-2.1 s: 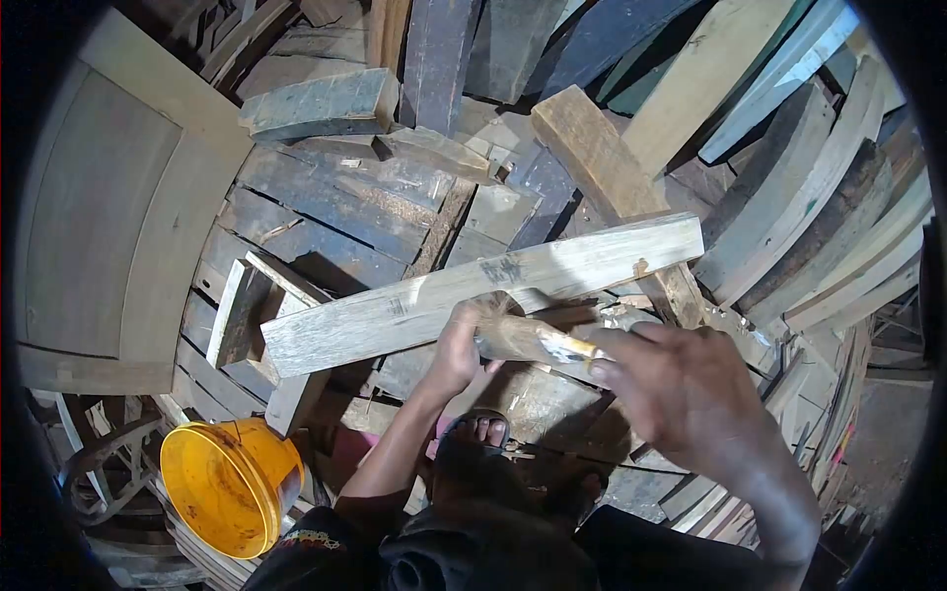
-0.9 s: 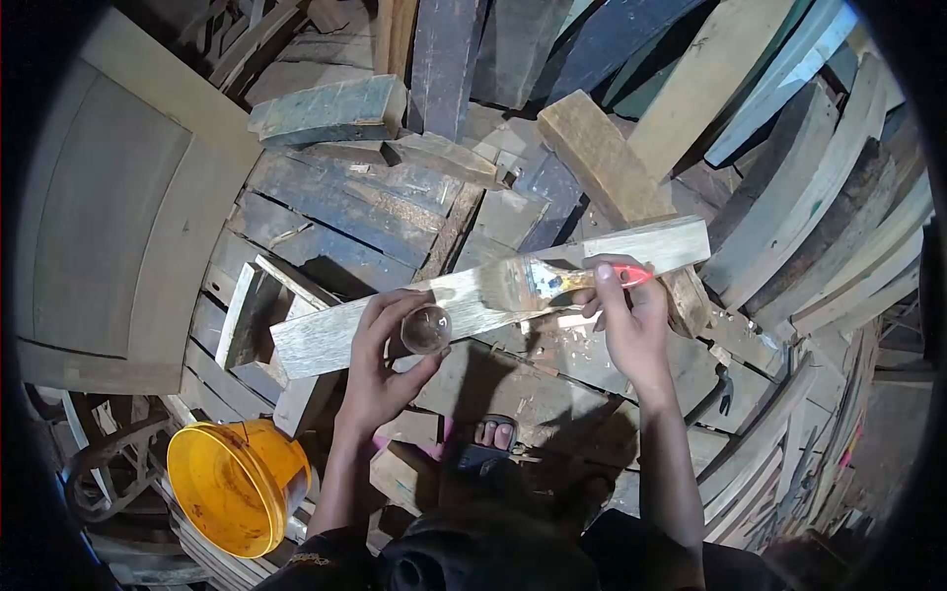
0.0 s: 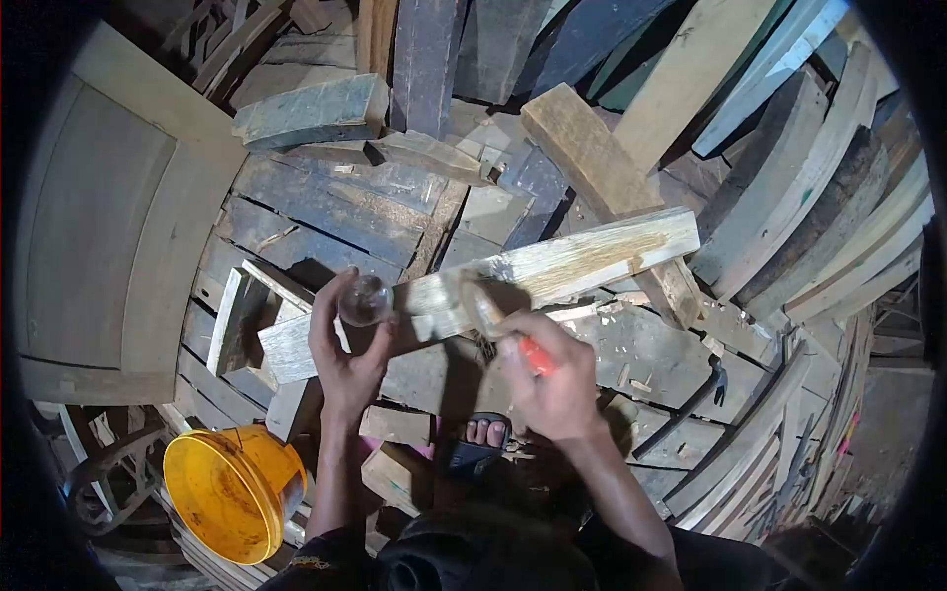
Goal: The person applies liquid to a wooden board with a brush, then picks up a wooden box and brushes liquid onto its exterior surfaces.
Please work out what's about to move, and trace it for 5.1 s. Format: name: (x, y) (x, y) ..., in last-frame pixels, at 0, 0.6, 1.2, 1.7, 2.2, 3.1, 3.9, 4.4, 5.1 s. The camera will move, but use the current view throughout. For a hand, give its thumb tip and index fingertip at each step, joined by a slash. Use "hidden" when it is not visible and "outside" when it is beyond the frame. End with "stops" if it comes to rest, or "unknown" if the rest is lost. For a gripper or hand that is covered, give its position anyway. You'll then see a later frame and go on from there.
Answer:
paintbrush with red-tipped handle: (491, 316) (591, 288) (652, 254) (536, 301) (667, 236) (640, 231) (558, 281) (602, 270) (680, 258)
small clear plastic cup: (364, 301) (334, 280) (335, 286) (341, 295) (343, 292) (345, 291) (329, 287) (333, 289) (338, 290)
left hand: (386, 319)/(353, 276) (356, 288)/(323, 258) (360, 291)/(323, 261) (365, 294)/(328, 268) (366, 296)/(333, 259) (370, 292)/(339, 259) (354, 287)/(320, 258) (358, 288)/(324, 258) (364, 293)/(333, 263)
right hand: (503, 340)/(509, 329) (584, 308)/(590, 294) (697, 234)/(678, 243) (522, 323)/(532, 312) (697, 231)/(690, 235) (683, 222)/(668, 230) (608, 264)/(590, 274) (599, 302)/(600, 280) (723, 242)/(704, 249)

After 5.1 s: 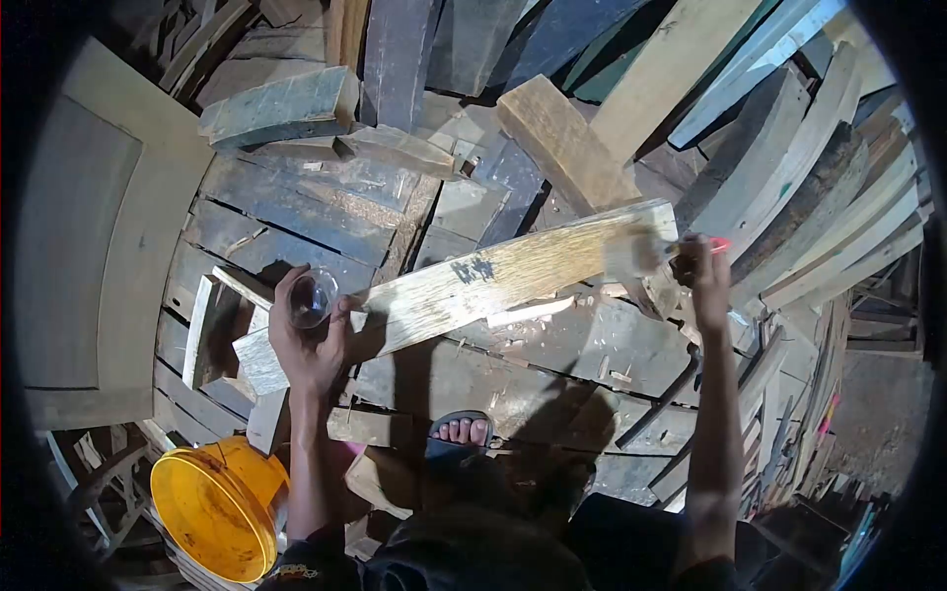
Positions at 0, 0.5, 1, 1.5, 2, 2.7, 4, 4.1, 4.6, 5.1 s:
paintbrush with red-tipped handle: (660, 251) (612, 249) (655, 245) (615, 268) (651, 222) (478, 312) (630, 201) (662, 192) (507, 275) (680, 197)
right hand: (704, 236)/(685, 242) (606, 272)/(612, 261) (689, 228)/(672, 238) (615, 286)/(615, 270) (691, 206)/(670, 219) (473, 342)/(482, 316) (666, 170)/(649, 183) (693, 160)/(677, 165) (501, 314)/(490, 291) (703, 163)/(693, 172)

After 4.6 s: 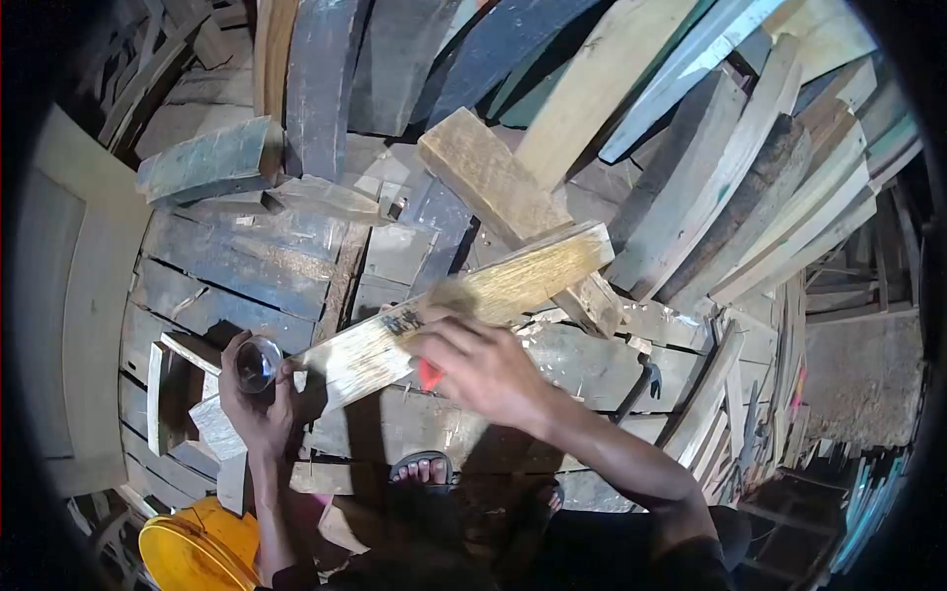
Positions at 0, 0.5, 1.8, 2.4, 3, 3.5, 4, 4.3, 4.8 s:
paintbrush with red-tipped handle: (435, 328) (611, 219) (512, 269) (615, 256) (475, 331) (647, 223) (635, 211) (630, 220) (635, 204)
right hand: (435, 366)/(420, 347) (633, 182)/(624, 192) (498, 307)/(475, 287) (649, 236)/(628, 240) (487, 352)/(478, 341) (678, 211)/(666, 211) (656, 189)/(647, 190) (660, 203)/(647, 207) (659, 191)/(648, 192)

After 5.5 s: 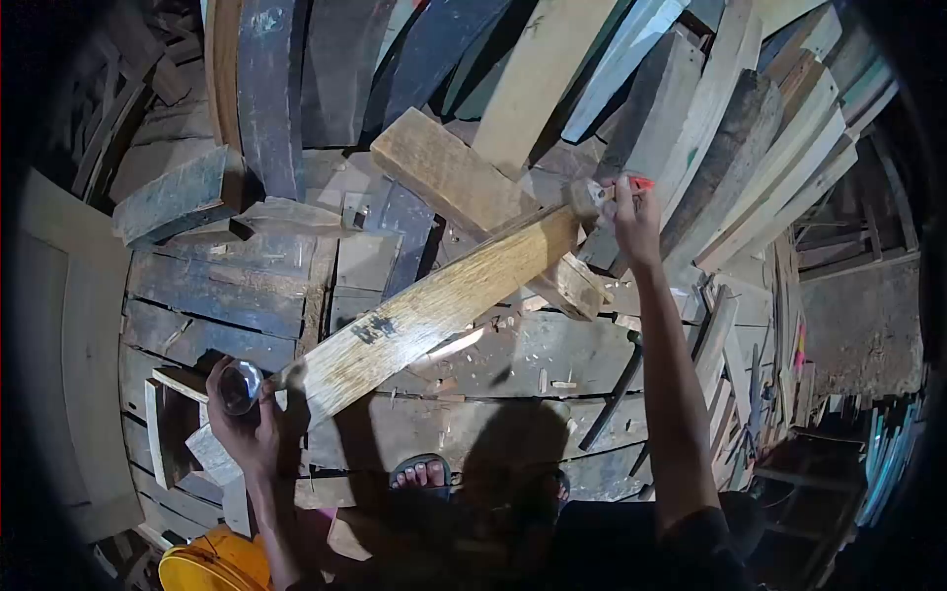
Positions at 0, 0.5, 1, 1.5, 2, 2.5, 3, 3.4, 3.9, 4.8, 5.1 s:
paintbrush with red-tipped handle: (601, 192) (614, 259) (463, 293) (389, 338) (294, 400) (467, 282) (310, 416) (572, 276) (494, 389) (535, 385) (528, 396)
small clear plastic cup: (240, 386) (240, 385) (228, 392) (211, 398) (210, 400) (210, 398) (209, 401) (221, 396) (227, 400) (437, 420) (464, 414)
left hand: (261, 382)/(229, 358) (261, 383)/(230, 359) (247, 385)/(215, 363) (230, 392)/(194, 373) (227, 395)/(190, 376) (229, 394)/(194, 375) (224, 396)/(194, 381) (234, 396)/(206, 378) (253, 391)/(219, 372) (450, 431)/(434, 395) (474, 432)/(463, 395)
right hand: (621, 179)/(609, 183) (627, 248)/(620, 247) (455, 316)/(453, 304) (419, 324)/(407, 325) (305, 435)/(285, 432) (492, 283)/(483, 281) (324, 421)/(313, 410) (604, 243)/(593, 241) (503, 344)/(517, 324) (567, 324)/(545, 339) (552, 339)/(540, 353)

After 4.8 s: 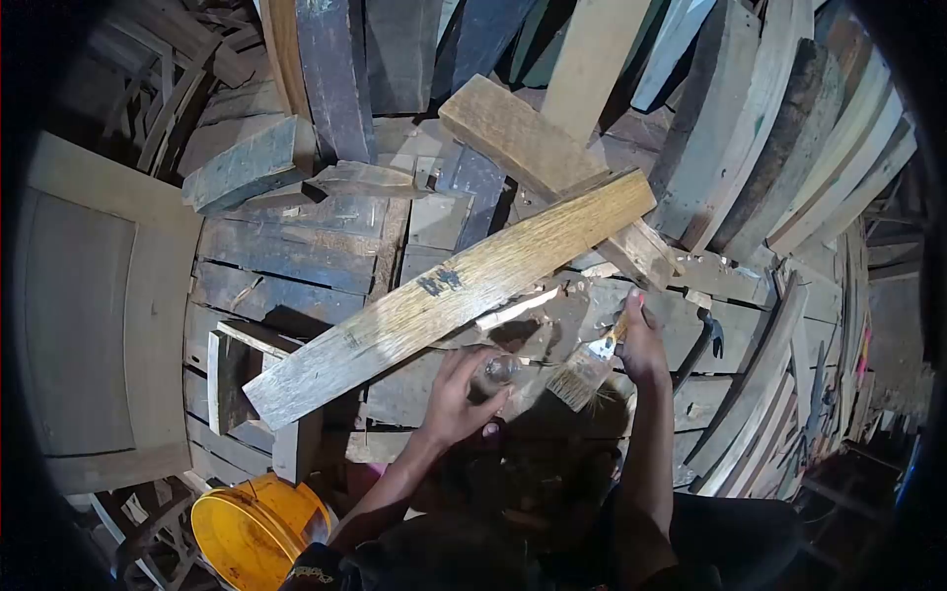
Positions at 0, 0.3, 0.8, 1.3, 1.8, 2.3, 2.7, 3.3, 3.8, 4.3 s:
paintbrush with red-tipped handle: (599, 352) (591, 363) (546, 376) (530, 373) (529, 374) (528, 375) (534, 373) stops
small clear plastic cup: (496, 375) (524, 374) (518, 372) (516, 380) (513, 380) (512, 381) (512, 382) hidden hidden hidden
left hand: (508, 389)/(496, 351) (533, 394)/(526, 355) (518, 395)/(518, 349) (493, 423)/(467, 355) (526, 418)/(505, 347) (528, 419)/(505, 349) (523, 416)/(505, 350) (522, 407)/(513, 359) (524, 407)/(512, 356) (527, 412)/(507, 349)
right hand: (634, 290)/(613, 305) (619, 305)/(607, 320) (581, 321)/(579, 338) (566, 322)/(564, 346) (560, 326)/(561, 342) (563, 327)/(564, 335) (575, 330)/(573, 341) (587, 322)/(584, 341) stops

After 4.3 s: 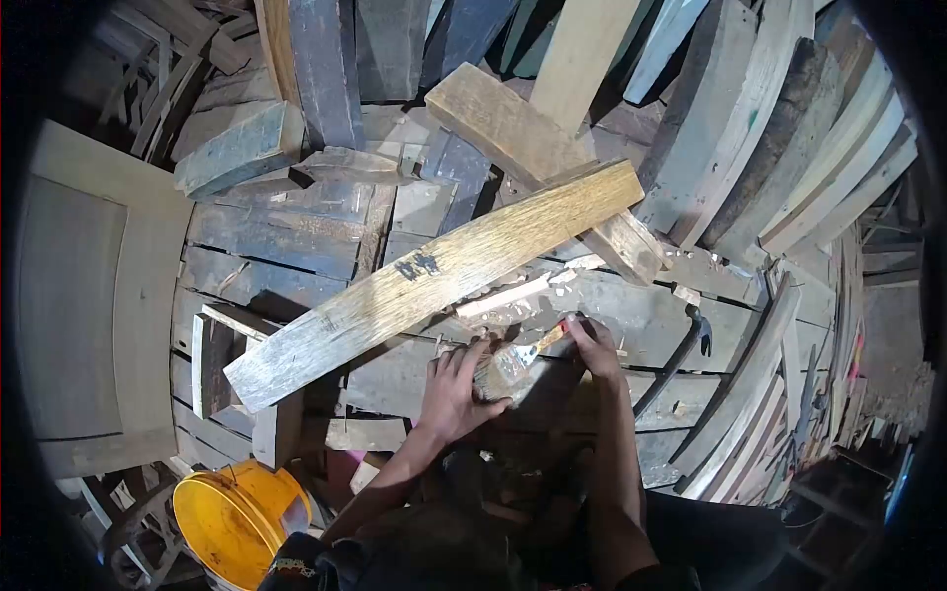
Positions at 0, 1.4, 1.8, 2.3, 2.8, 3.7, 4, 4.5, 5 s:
pale wooden board with black mark: (411, 287) (411, 287) (412, 284) (426, 253) outside outside stops
left hand: (504, 402)/(485, 338) (461, 406)/(427, 343) (377, 354)/(325, 280) (366, 345)/(315, 272) (416, 306)/(348, 273) (431, 309)/(370, 269) (431, 309)/(369, 270) (430, 314)/(370, 270) (351, 394)/(303, 355)
right hand: (567, 317)/(562, 327) (566, 287)/(562, 293) (493, 262)/(485, 268) (516, 197)/(539, 212) outside outside outside (419, 198)/(426, 181) (529, 212)/(517, 197)

